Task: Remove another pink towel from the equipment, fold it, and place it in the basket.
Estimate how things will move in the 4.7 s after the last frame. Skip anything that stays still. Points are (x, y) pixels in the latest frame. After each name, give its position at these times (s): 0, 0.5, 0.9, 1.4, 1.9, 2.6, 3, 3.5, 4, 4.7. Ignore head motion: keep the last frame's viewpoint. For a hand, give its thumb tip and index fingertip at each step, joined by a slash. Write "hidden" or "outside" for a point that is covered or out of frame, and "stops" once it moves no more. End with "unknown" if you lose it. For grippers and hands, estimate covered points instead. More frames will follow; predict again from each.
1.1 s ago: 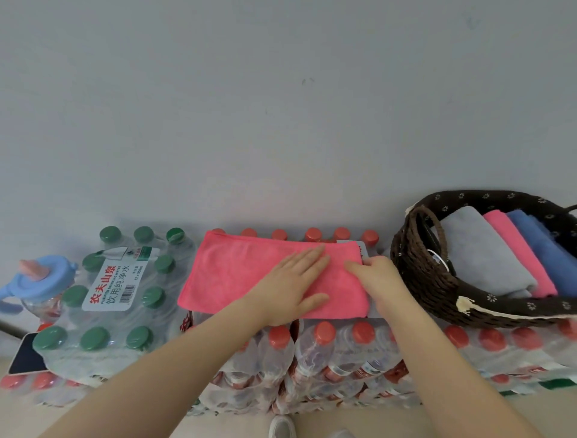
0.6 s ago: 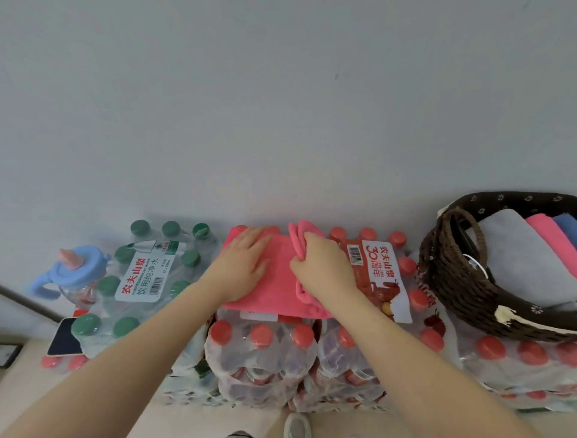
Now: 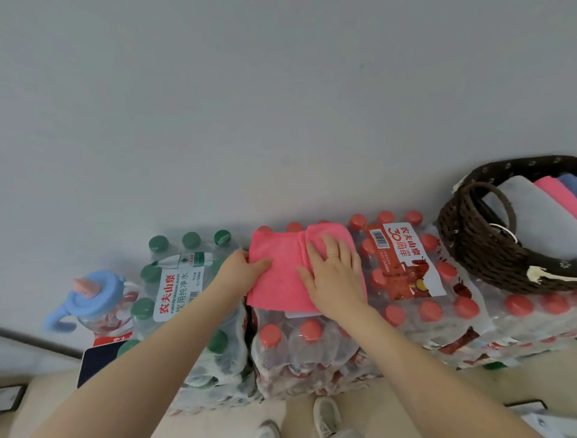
pink towel: (302, 268) (325, 265) (334, 263) (331, 265) (503, 206) (526, 214) (514, 213) (519, 211) (528, 227) (521, 227)
left hand: (271, 257)/(263, 262) (330, 235)/(326, 235) (342, 269)/(352, 257) (327, 324)/(340, 241) (454, 195)/(465, 157) (506, 197)/(506, 199) (501, 205)/(513, 180) (488, 217)/(479, 227) (534, 210)/(548, 197) (556, 239)/(539, 195)
right hand: (300, 262)/(311, 237) (337, 232)/(311, 259) (345, 263)/(355, 251) (340, 262)/(355, 258) (519, 226)/(490, 215) (546, 220)/(541, 166) (525, 242)/(499, 240) (528, 235)/(535, 256) (543, 244)/(543, 199) (556, 202)/(555, 183)

